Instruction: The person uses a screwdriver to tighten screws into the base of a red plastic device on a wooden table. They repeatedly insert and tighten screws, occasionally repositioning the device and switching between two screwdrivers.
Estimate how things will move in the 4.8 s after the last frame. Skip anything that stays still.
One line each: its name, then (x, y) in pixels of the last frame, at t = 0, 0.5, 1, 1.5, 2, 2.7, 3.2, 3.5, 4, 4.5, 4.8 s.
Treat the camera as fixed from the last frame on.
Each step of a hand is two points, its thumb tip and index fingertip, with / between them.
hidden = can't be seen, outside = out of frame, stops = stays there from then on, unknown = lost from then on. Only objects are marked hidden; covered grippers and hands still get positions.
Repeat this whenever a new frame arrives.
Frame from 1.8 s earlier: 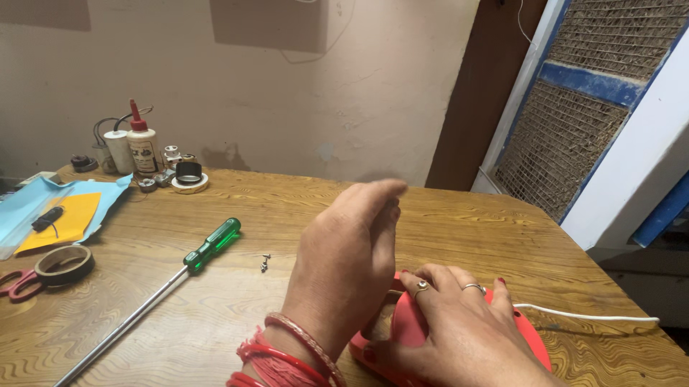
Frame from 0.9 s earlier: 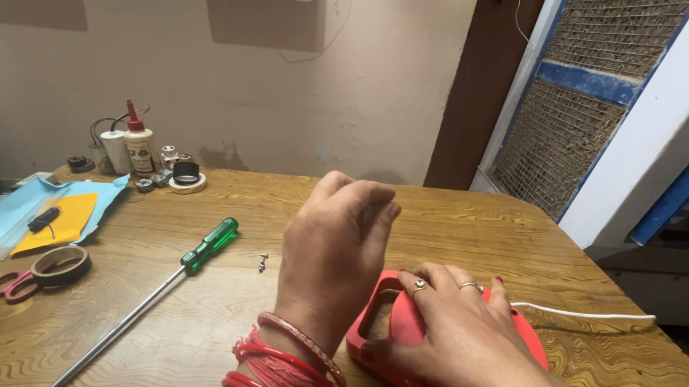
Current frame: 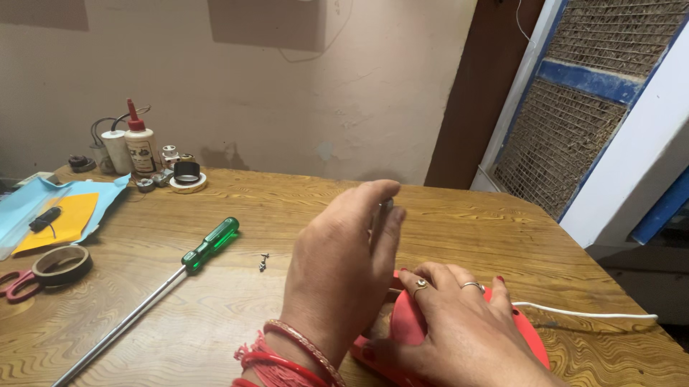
left hand: (397, 211)/(391, 189) (403, 216)/(411, 190) (410, 210)/(400, 203) (388, 200)/(384, 192) (396, 203)/(393, 195) (393, 202)/(388, 188) (391, 205)/(388, 185) (414, 217)/(400, 196) (387, 206)/(381, 182) (406, 210)/(394, 193) (394, 209)/(393, 188)
right hand: (368, 349)/(403, 277) (371, 351)/(405, 299) (369, 350)/(397, 275) (371, 343)/(401, 280) (372, 348)/(409, 280) (370, 350)/(406, 278) (373, 352)/(406, 279) (373, 354)/(396, 275) (372, 354)/(409, 280) (373, 356)/(403, 279) (369, 353)/(403, 277)

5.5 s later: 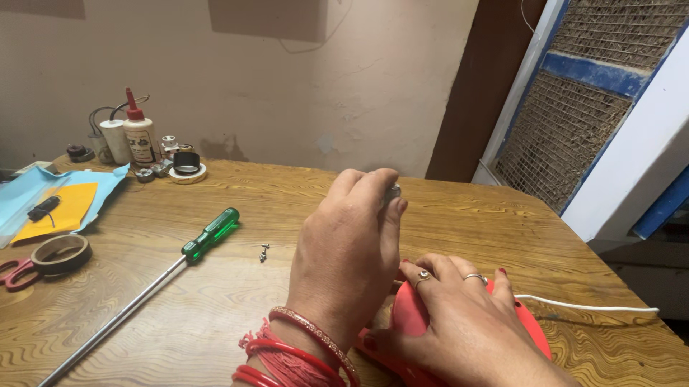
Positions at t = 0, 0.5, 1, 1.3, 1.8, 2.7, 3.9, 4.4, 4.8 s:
small clear-handled screwdriver: (389, 210) (389, 204) (390, 204) (391, 213) (393, 213) (378, 214) (389, 215) (374, 207) (318, 213)
left hand: (398, 196)/(394, 178) (392, 197)/(390, 175) (398, 199)/(398, 174) (404, 210)/(400, 179) (401, 208)/(405, 180) (398, 209)/(389, 183) (410, 209)/(401, 191) (393, 196)/(381, 172) (314, 164)/(297, 144)

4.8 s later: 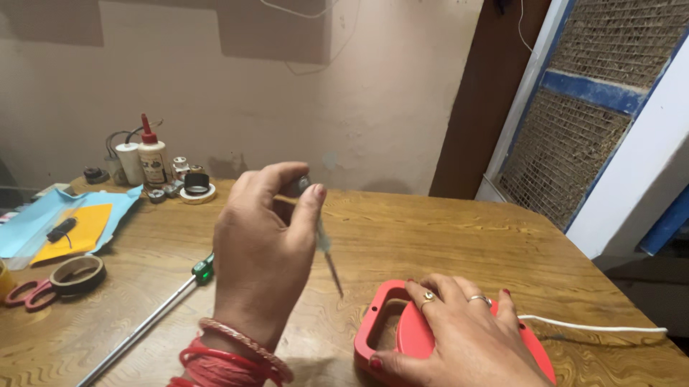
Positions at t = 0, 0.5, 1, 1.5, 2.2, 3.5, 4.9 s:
small clear-handled screwdriver: (321, 236) (307, 314) (324, 300) (318, 319) stops
small metal screw: (271, 266) (271, 266) (271, 266) hidden hidden hidden (512, 269)
left hand: (317, 188)/(302, 169) (326, 278)/(310, 265) (333, 295)/(316, 283) (312, 258)/(299, 261) (273, 253)/(267, 259) (271, 262)/(268, 264) (461, 266)/(458, 259)
right hand: (377, 357)/(415, 288) (388, 361)/(416, 288) (398, 342)/(412, 284) (394, 338)/(412, 278) (391, 318)/(428, 272) (445, 299)/(472, 270) (481, 265)/(466, 273)

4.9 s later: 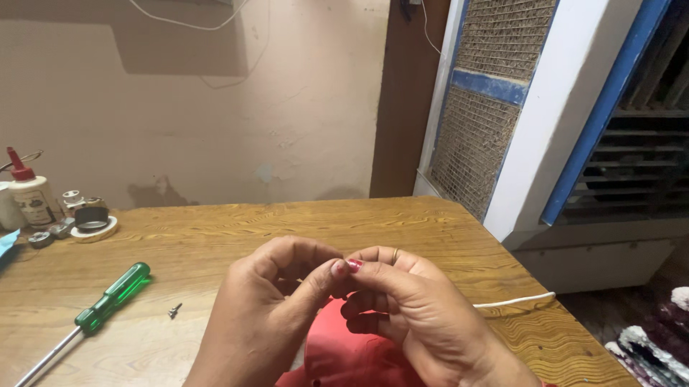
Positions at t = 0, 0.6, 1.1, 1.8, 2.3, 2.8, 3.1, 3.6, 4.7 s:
red plastic extension cord reel: (361, 349) (356, 345) (360, 325) (367, 312) stops
small clear-handled screwdriver: (215, 345) (215, 345) (215, 345) hidden hidden hidden hidden (237, 324) (285, 252)
left hand: (337, 266)/(341, 258) (294, 260)/(292, 264) (286, 262)/(280, 270) (294, 277)/(291, 276) (311, 296)/(303, 290) (315, 312)/(314, 302) (281, 274)/(279, 271) (227, 326)/(219, 313) (292, 243)/(266, 193)
right hand: (359, 261)/(349, 271) outside/(326, 325) (344, 385)/(339, 302) (355, 298)/(374, 262) (347, 308)/(370, 263) (347, 308)/(371, 265) (344, 308)/(367, 263) (346, 308)/(360, 270) (339, 314)/(357, 267)

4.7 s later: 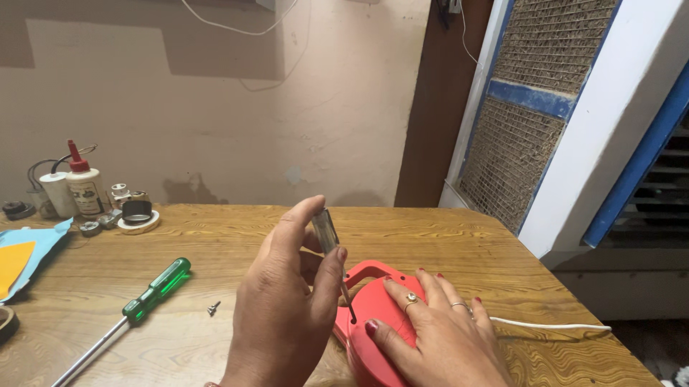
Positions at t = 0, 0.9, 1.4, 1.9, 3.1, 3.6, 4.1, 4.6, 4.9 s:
small clear-handled screwdriver: (337, 263) (348, 269) (345, 269) (346, 270) (349, 246) (349, 249) (349, 251) (356, 257) (349, 252)
left hand: (340, 255)/(316, 203) (355, 265)/(335, 209) (356, 263)/(335, 210) (354, 237)/(338, 220) (351, 232)/(351, 219) (362, 229)/(358, 215) (373, 233)/(362, 230) (368, 237)/(359, 220) (364, 234)/(361, 222)

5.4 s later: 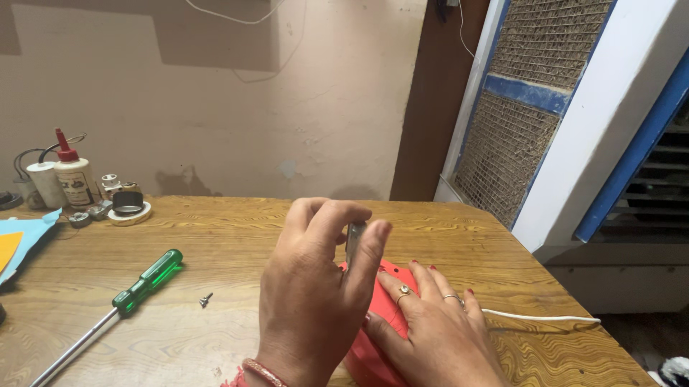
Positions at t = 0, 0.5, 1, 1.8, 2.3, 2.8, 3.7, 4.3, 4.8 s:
small clear-handled screwdriver: (353, 249) (336, 242) (338, 242) (340, 242) (339, 238) (347, 240) (354, 232) (351, 234) (348, 235)
left hand: (382, 222)/(364, 216) (353, 220)/(350, 208) (366, 227)/(368, 209) (351, 223)/(347, 208) (362, 222)/(357, 212) (370, 225)/(371, 204) (377, 228)/(371, 215) (359, 222)/(359, 201) (363, 230)/(361, 208)

